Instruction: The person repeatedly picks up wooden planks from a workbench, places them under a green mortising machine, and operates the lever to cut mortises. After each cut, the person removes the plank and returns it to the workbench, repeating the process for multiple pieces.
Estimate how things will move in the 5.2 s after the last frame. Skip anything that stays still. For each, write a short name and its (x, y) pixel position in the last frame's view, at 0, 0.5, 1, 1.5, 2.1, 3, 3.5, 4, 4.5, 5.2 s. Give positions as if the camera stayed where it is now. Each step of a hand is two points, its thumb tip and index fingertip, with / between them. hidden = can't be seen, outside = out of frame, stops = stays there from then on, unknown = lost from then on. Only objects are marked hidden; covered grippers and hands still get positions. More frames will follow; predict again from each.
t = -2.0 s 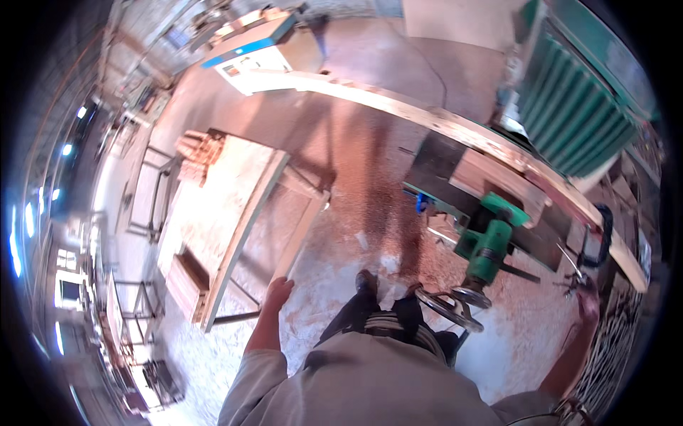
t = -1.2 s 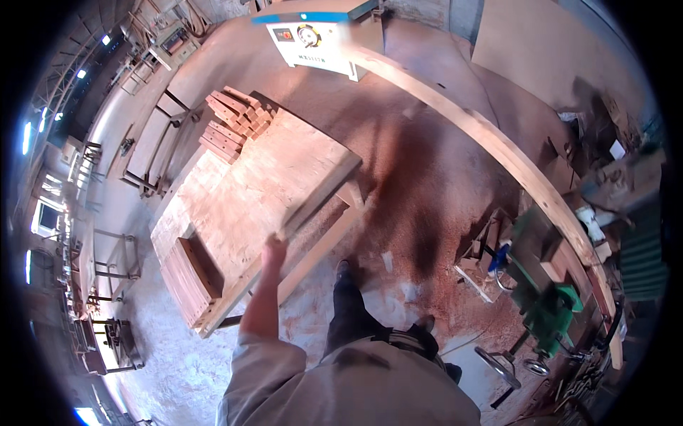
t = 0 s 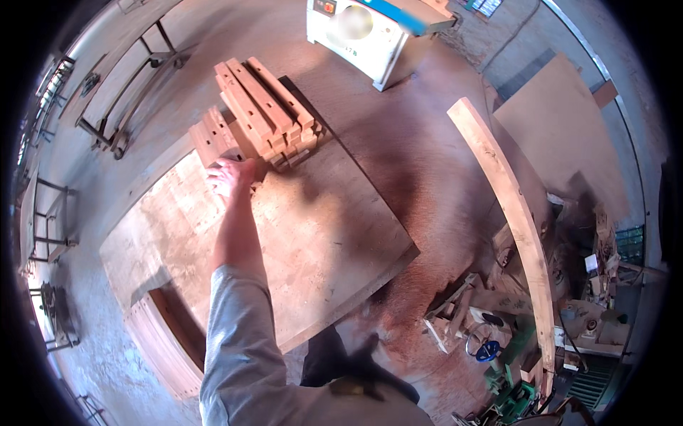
small bunch of mortised planks: (221, 147) (254, 266) (267, 296) (268, 303) stops
reddish mortised wooden plank: hidden hidden (274, 276) (297, 289) (427, 332) (427, 331) (428, 330) (431, 328) (431, 329) (431, 335)
left hand: (246, 164)/(215, 162) (294, 289)/(257, 283) (309, 303)/(284, 289) (329, 315)/(309, 293) (321, 359)/(303, 342) (209, 369)/(189, 369) (193, 371)/(176, 372) (186, 372)/(172, 374) (185, 373)/(169, 374) (283, 382)/(291, 367)
right hand: (489, 425)/(489, 424) (493, 366)/(487, 374) (488, 377)/(483, 383) (457, 370)/(454, 374) (422, 337)/(415, 344) (427, 341)/(422, 347) (429, 340)/(422, 349) (431, 338)/(424, 346) (431, 339)/(424, 347) (429, 351)/(426, 353)

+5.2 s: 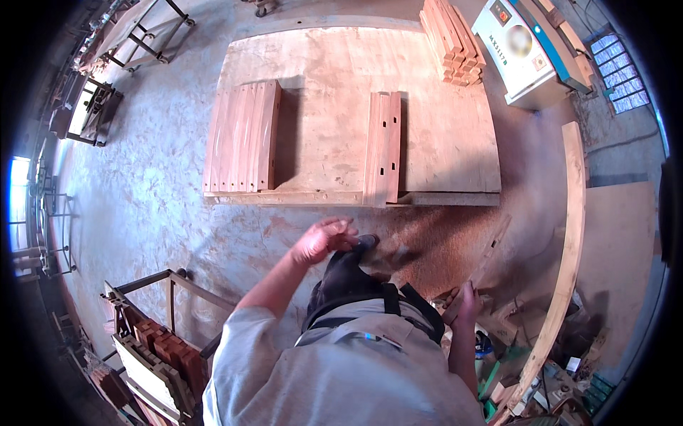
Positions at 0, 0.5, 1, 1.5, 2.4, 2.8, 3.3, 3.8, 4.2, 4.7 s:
reddish mortised wooden plank: (479, 268) (466, 265) (453, 262) (446, 276) (435, 276) (433, 309) (425, 328) (431, 322) (442, 311) (480, 271)
left hand: (343, 222)/(351, 220) (306, 264)/(295, 256) (420, 238)/(417, 222) (464, 244)/(459, 248) (445, 223)/(437, 223) (440, 114)/(437, 99) (446, 99)/(445, 85) (446, 88)/(447, 72) (466, 130)/(461, 113) (491, 235)/(491, 241)
right hand: (469, 282)/(463, 285) (454, 290)/(452, 292) (446, 295)/(446, 294) (431, 316)/(440, 313) (426, 316)/(425, 317) (421, 335)/(412, 341) (414, 347)/(401, 354) (420, 344)/(411, 347) (430, 337)/(421, 340) (457, 325)/(463, 321)

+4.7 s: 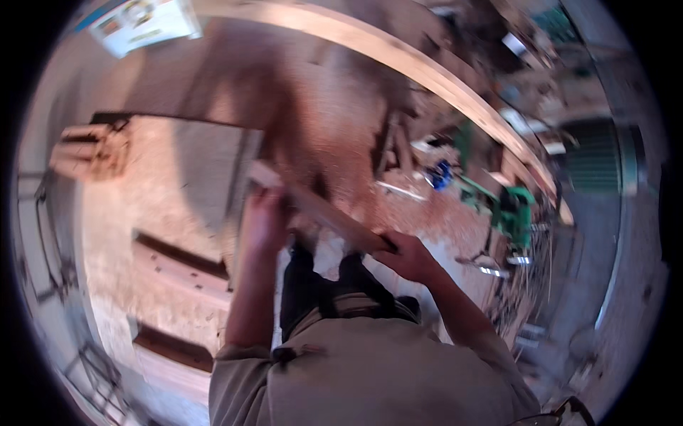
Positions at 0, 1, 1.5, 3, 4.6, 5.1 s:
reddish mortised wooden plank: (320, 211) (492, 207) (462, 117) (485, 140) stops
left hand: (278, 185)/(289, 183) (449, 150)/(452, 149) (426, 80)/(426, 83) (466, 118)/(458, 116) stops
right hand: (379, 256)/(380, 239) (517, 232)/(512, 224) (541, 256)/(537, 253) (517, 199)/(509, 204) unknown

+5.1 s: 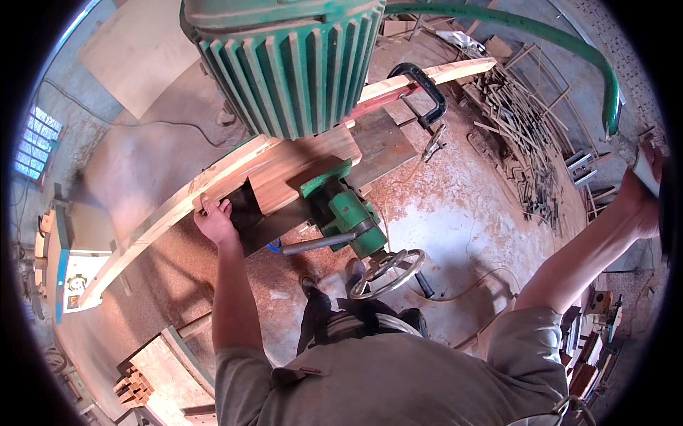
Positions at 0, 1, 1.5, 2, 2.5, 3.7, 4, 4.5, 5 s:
reddish mortised wooden plank: (254, 168) (251, 167) (251, 170) (255, 162) (257, 164) (195, 267) (213, 243) (223, 208) (222, 183)
long green feed lever with white grip: (608, 77) (536, 173) hidden hidden hidden hidden hidden hidden hidden
metal vise clamp lever: (318, 243) (318, 243) (318, 243) (353, 225) (386, 208) hidden hidden (317, 243) (317, 243)
left hand: (204, 195)/(206, 200) (203, 197)/(205, 200) (220, 190)/(231, 190) (233, 173)/(239, 175) (236, 174)/(245, 176) (210, 258)/(182, 244) (189, 283)/(194, 276) (169, 256)/(174, 248) (165, 221)/(172, 213)

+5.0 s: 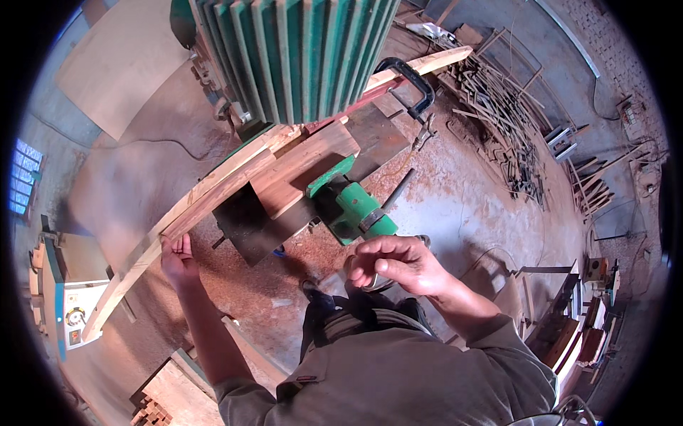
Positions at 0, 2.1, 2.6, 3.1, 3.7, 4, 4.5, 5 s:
reddish mortised wooden plank: (218, 193) (241, 181) (247, 175) (246, 177) (242, 179) (245, 178) (244, 174) (254, 164)
long green feed lever with white grip: hidden hidden hidden (592, 43) (573, 101) (554, 128) (533, 147) hidden
left hand: (163, 238)/(168, 230) (192, 222)/(199, 213) (192, 221)/(198, 212) (192, 219)/(197, 212) (193, 221)/(197, 212) (192, 220)/(197, 210) (192, 213)/(197, 208) (200, 203)/(205, 204)

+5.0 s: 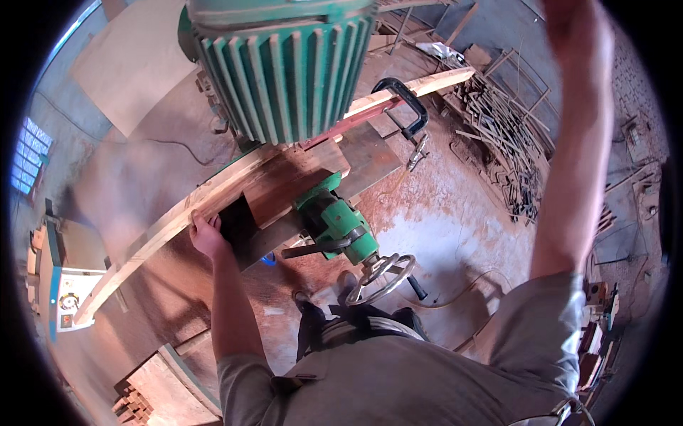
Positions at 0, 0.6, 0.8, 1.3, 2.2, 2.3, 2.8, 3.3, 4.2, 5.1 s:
reddish mortised wooden plank: (248, 178) (231, 190) (216, 202) (174, 287) outside outside outside outside outside hidden
reddish mortised wooden plank: hidden hidden hidden hidden hidden hidden hidden hidden outside (261, 317)
metal vise clamp lever: (313, 249) (383, 210) (377, 210) (377, 210) hidden hidden hidden hidden hidden hidden
left hand: (194, 212)/(200, 212) (190, 216)/(198, 217) (178, 230)/(184, 227) (187, 325)/(193, 322) (272, 414)/(264, 413) outside outside outside outside (303, 379)/(284, 370)

